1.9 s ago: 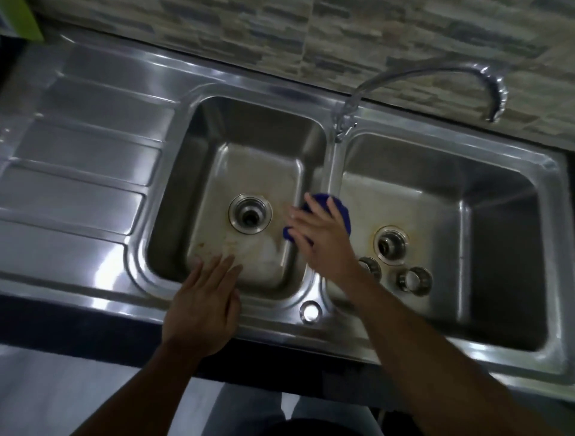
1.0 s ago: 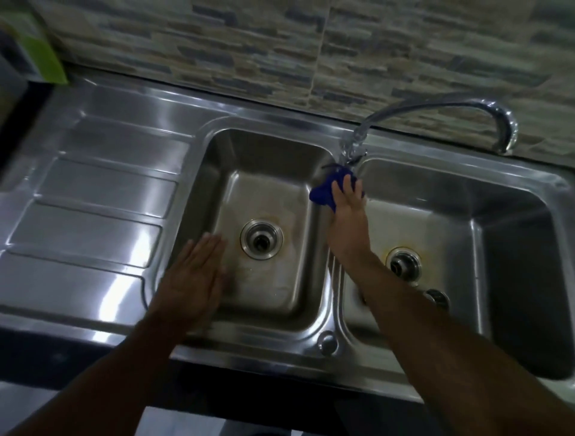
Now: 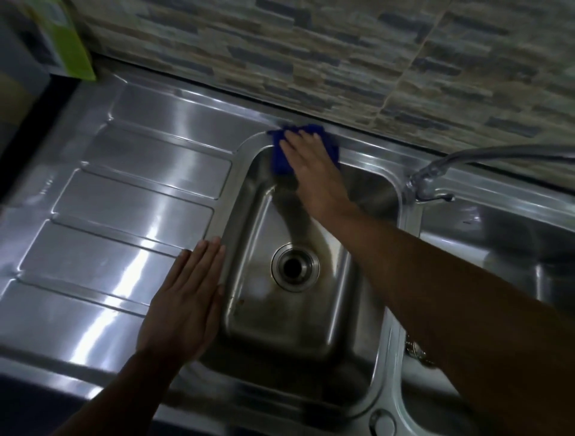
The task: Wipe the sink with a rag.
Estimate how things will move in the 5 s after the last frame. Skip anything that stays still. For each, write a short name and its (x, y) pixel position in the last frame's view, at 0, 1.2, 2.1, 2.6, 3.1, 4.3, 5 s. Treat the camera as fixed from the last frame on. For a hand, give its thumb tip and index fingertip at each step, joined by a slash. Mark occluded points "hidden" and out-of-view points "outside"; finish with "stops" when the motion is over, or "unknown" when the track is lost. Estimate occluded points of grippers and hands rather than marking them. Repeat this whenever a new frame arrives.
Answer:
blue rag: (304, 148) (258, 152) (206, 252) (255, 397) (325, 401) (257, 254) (278, 205)
left hand: (221, 287)/(222, 249) (224, 287)/(211, 243) (132, 320)/(122, 276) (151, 329)/(132, 291) (185, 344)/(165, 303) (220, 220)/(218, 188) (222, 221)/(219, 189)
right hand: (310, 178)/(289, 133) (259, 177)/(241, 141) (236, 273)/(202, 244) (277, 420)/(243, 402) (337, 433)/(292, 415) (253, 280)/(250, 254) (264, 219)/(272, 196)

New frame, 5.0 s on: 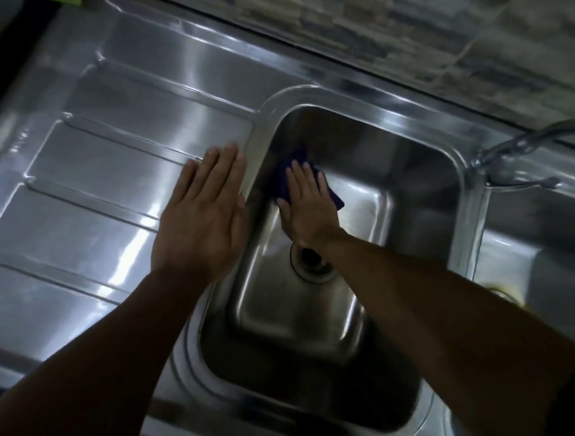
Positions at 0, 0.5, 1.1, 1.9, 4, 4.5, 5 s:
blue rag: (301, 183) (352, 202) (355, 240) (286, 278) hidden (357, 312) (451, 349)
left hand: (241, 198)/(237, 157) (240, 199)/(237, 156) (240, 199)/(237, 155) (237, 198)/(236, 153) (237, 199)/(238, 155) (286, 277)/(273, 221) outside/(355, 379)
right hand: (284, 198)/(294, 171) (327, 200)/(354, 185) (331, 254)/(354, 232) (274, 310)/(261, 276) unknown

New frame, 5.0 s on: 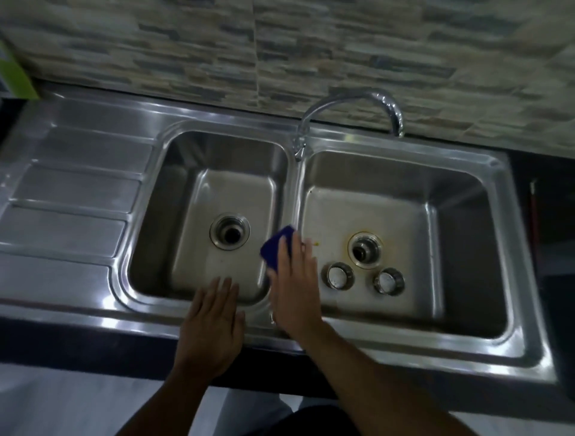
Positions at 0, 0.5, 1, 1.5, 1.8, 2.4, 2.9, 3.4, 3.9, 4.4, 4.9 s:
blue rag: (279, 248) (292, 206) (304, 168) (320, 141) (417, 158) (360, 149) (482, 194) (476, 196) (492, 315) (322, 324) (313, 314)
left hand: (242, 310)/(235, 285) (244, 312)/(247, 284) (261, 267)/(260, 237) (308, 204)/(301, 177) (310, 202)/(303, 179) (309, 206)/(303, 180) (340, 255)/(327, 226) (368, 309)/(355, 288) (356, 312)/(348, 286) (270, 335)/(252, 298) (252, 332)/(243, 305)
right hand: (269, 270)/(284, 238) (287, 222)/(295, 202) (308, 179)/(307, 161) (326, 172)/(319, 137) (418, 192)/(423, 156) (364, 173)/(357, 145) (465, 208)/(485, 185) (465, 228)/(484, 184) (502, 323)/(491, 301) (319, 337)/(322, 319) (309, 318)/(315, 302)

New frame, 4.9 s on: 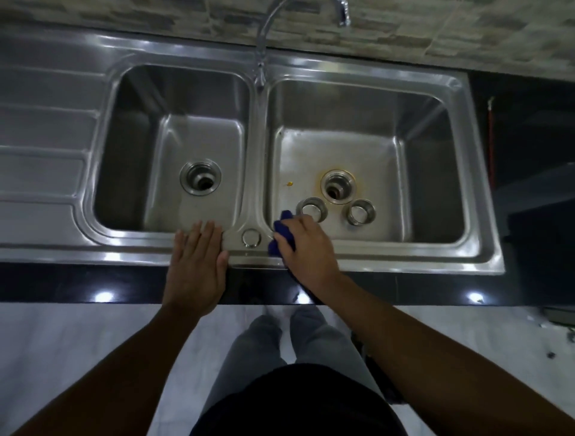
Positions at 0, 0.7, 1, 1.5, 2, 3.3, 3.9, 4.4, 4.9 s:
blue rag: (283, 233) (252, 120) (254, 185) (316, 185) (289, 147) (286, 139) (359, 144) (341, 148) (391, 184)
left hand: (223, 251)/(215, 232) (220, 252)/(216, 230) (219, 252)/(217, 232) (258, 153)/(250, 139) (271, 140)/(256, 116) (268, 140)/(256, 119) (266, 143)/(255, 118) (268, 142)/(256, 118) (325, 167)/(313, 144)
right hand: (279, 235)/(284, 223) (254, 103)/(263, 104) (249, 172)/(256, 162) (315, 174)/(325, 156) (279, 153)/(289, 138) (286, 160)/(285, 139) (343, 154)/(361, 139) (334, 163)/(337, 141) (377, 192)/(386, 173)

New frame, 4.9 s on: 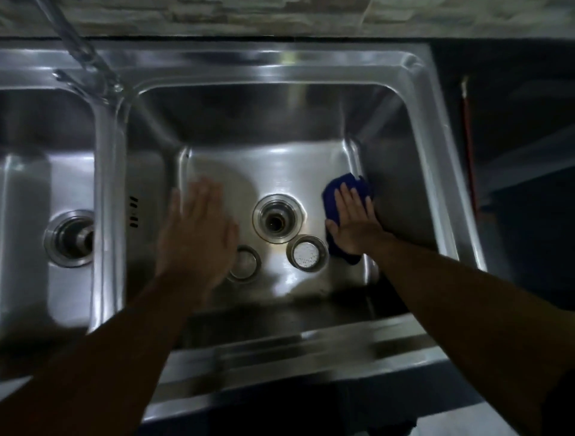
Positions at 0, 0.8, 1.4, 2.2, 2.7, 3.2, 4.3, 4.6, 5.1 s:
blue rag: (347, 205) (342, 223) (316, 253) (303, 201) (271, 231) (324, 237) (332, 234) (338, 241) (322, 230)
metal sink strainer basket: (307, 253) (291, 238) (242, 270) (242, 269) (240, 268) (240, 268) (299, 200) (283, 194) (321, 160)
left hand: (231, 219)/(213, 182) (305, 260)/(293, 217) (258, 293)/(239, 239) (258, 289)/(233, 237) (255, 288)/(230, 239) (252, 285)/(229, 237) (313, 231)/(307, 195) (297, 219)/(288, 186) (330, 175)/(321, 134)
right hand: (329, 218)/(340, 189) (326, 247)/(332, 212) (338, 275)/(308, 258) (300, 223)/(292, 193) (283, 254)/(254, 236) (346, 267)/(308, 247) (332, 204)/(307, 207) (341, 230)/(328, 229) (325, 253)/(309, 220)

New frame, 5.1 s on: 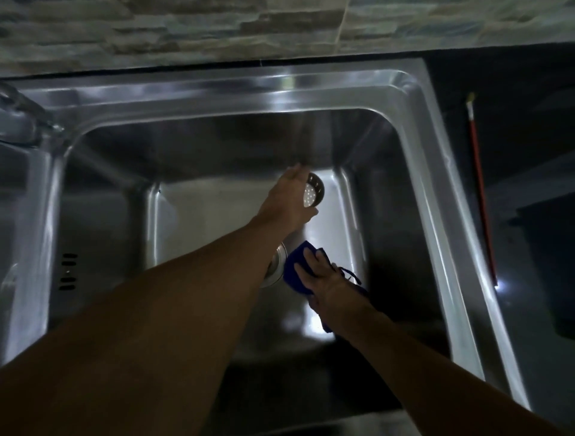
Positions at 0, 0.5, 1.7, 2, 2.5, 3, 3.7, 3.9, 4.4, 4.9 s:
blue rag: (310, 271) (309, 272) (294, 279) (278, 250) (262, 286) (270, 299) (207, 310) (211, 308) (225, 286) (213, 208)
metal sink strainer basket: (216, 316) (216, 316) (216, 316) (216, 316) (216, 316) (224, 316) (126, 264) (124, 268) stops
left hand: (317, 210)/(306, 164) (329, 189)/(301, 144) (62, 304)/(80, 255) (65, 301)/(81, 255) (126, 316)/(115, 269) (219, 346)/(213, 293) (130, 291)/(108, 235) stops
right hand: (313, 299)/(295, 260) (317, 304)/(296, 259) (311, 299)/(274, 275) (271, 269)/(264, 234) (270, 307)/(238, 280) (285, 326)/(255, 295) (171, 352)/(149, 328) (207, 348)/(183, 330) (175, 320)/(159, 308) (211, 235)/(192, 202)

